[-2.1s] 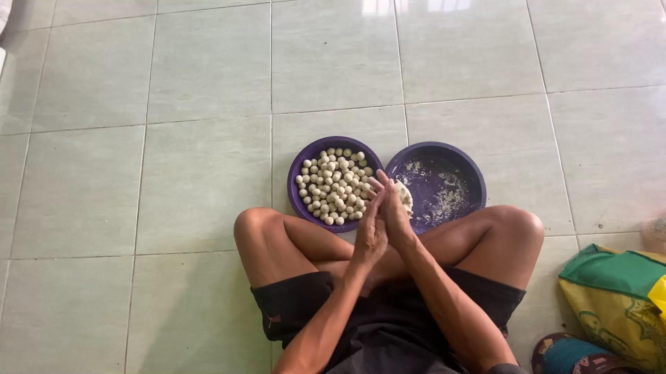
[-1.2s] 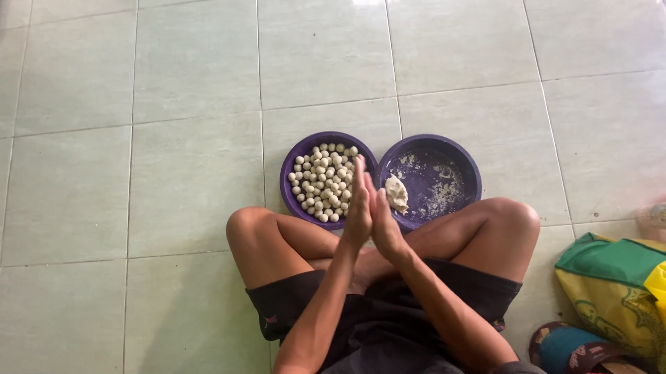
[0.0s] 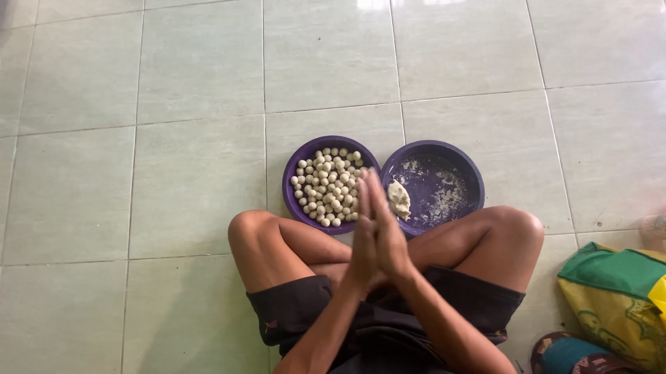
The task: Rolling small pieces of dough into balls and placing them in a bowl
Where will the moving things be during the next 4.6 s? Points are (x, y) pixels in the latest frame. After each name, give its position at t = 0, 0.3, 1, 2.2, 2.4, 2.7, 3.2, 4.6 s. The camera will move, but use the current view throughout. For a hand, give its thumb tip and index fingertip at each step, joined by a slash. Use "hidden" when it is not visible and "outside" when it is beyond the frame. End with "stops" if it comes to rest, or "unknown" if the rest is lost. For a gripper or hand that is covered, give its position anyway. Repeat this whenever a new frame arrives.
left hand: (366, 226)/(368, 185) (358, 212)/(361, 168) (338, 217)/(342, 165) (358, 221)/(359, 171) (368, 219)/(374, 175) (380, 228)/(380, 177) (359, 208)/(358, 166) (356, 211)/(357, 176)
right hand: (382, 202)/(373, 170) (372, 213)/(365, 180) (360, 228)/(365, 196) (376, 220)/(366, 183) (390, 210)/(378, 175) (390, 198)/(376, 167) (384, 209)/(367, 181) (377, 199)/(356, 189)

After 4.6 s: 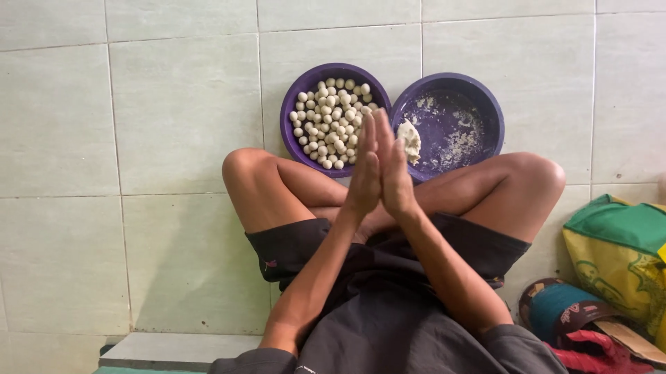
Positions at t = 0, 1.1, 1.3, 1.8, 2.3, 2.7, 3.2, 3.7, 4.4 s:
small white dough ball: hidden hidden hidden hidden hidden (372, 155) (383, 144) (370, 139) hidden
left hand: (371, 156)/(373, 116) (361, 153)/(354, 120) (375, 169)/(367, 134) (365, 158)/(361, 120) (355, 145)/(351, 103) (334, 138)/(333, 118) (340, 139)/(347, 127) (344, 139)/(350, 126) (379, 153)/(385, 140)
right hand: (393, 144)/(369, 130) (382, 154)/(355, 146) (387, 146)/(361, 140) (381, 151)/(354, 147) (386, 152)/(358, 152) (375, 159)/(365, 139) (388, 130)/(377, 138) (370, 138)/(377, 127) (414, 158)/(423, 153)

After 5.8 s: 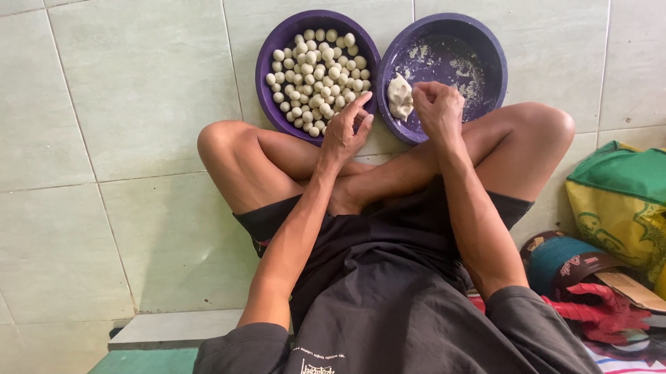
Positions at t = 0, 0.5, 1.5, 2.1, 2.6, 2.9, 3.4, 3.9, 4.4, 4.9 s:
small piece of white dough: hidden (405, 109) (377, 103) (367, 114) (364, 112) (363, 113) (354, 112) hidden hidden hidden
left hand: (370, 114)/(372, 92) (371, 116)/(372, 94) (372, 109)/(374, 89) (370, 114)/(374, 101) (367, 112)/(367, 109) (365, 116)/(362, 97) (353, 110)/(360, 100) (324, 98)/(334, 116) (323, 103)/(330, 83) (329, 100)/(340, 86)
right hand: (410, 94)/(408, 91) (406, 114)/(409, 113) (386, 106)/(378, 87) (375, 109)/(369, 90) (367, 109)/(354, 97) (367, 106)/(362, 106) (378, 95)/(362, 102) (373, 101)/(362, 104) stops

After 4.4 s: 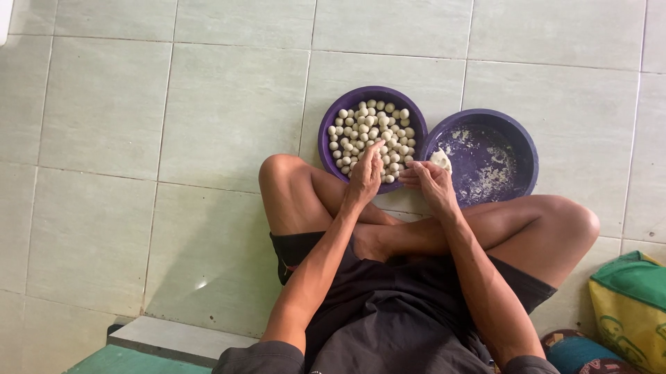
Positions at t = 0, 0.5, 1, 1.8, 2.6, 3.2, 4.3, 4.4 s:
small piece of white dough: hidden hidden hidden (384, 162) (400, 165) (399, 164) hidden hidden
left hand: (375, 155)/(384, 141) (380, 154)/(392, 145) (377, 162)/(385, 141) (384, 160)/(392, 157) (402, 169)/(406, 154) (406, 175)/(400, 152) (383, 156)/(387, 159) (386, 155)/(386, 165)
right hand: (416, 162)/(407, 164) (417, 163)/(406, 162) (416, 162)/(406, 162) (414, 164)/(405, 164) (405, 161)/(404, 160) stops

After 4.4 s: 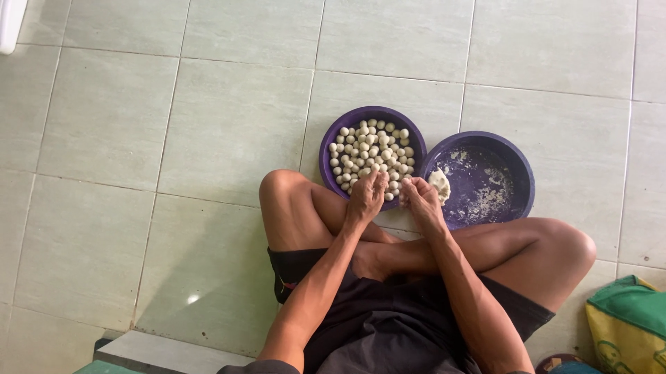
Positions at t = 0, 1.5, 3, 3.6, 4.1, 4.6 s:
left hand: (386, 173)/(386, 182) (391, 176)/(393, 176) (378, 176)/(391, 158) (378, 177)/(389, 158) (386, 174)/(393, 168) (376, 174)/(393, 163)
right hand: (405, 179)/(402, 187) (413, 178)/(404, 186) (413, 178)/(405, 186) (415, 176)/(405, 184) (419, 176)/(424, 163) (417, 176)/(406, 173)

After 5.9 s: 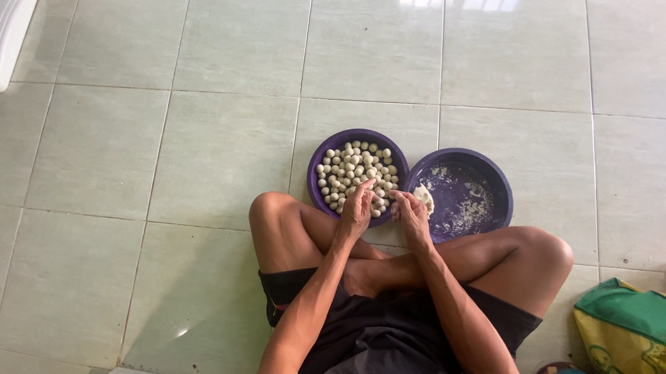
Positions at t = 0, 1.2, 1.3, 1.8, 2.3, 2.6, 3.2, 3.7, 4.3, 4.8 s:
left hand: (369, 193)/(375, 179) (386, 205)/(386, 177) (379, 194)/(376, 170) (390, 197)/(388, 167) (399, 213)/(398, 183) (403, 207)/(401, 174) (397, 211)/(398, 173) (396, 215)/(398, 176) (399, 207)/(393, 177) (393, 198)/(390, 165)

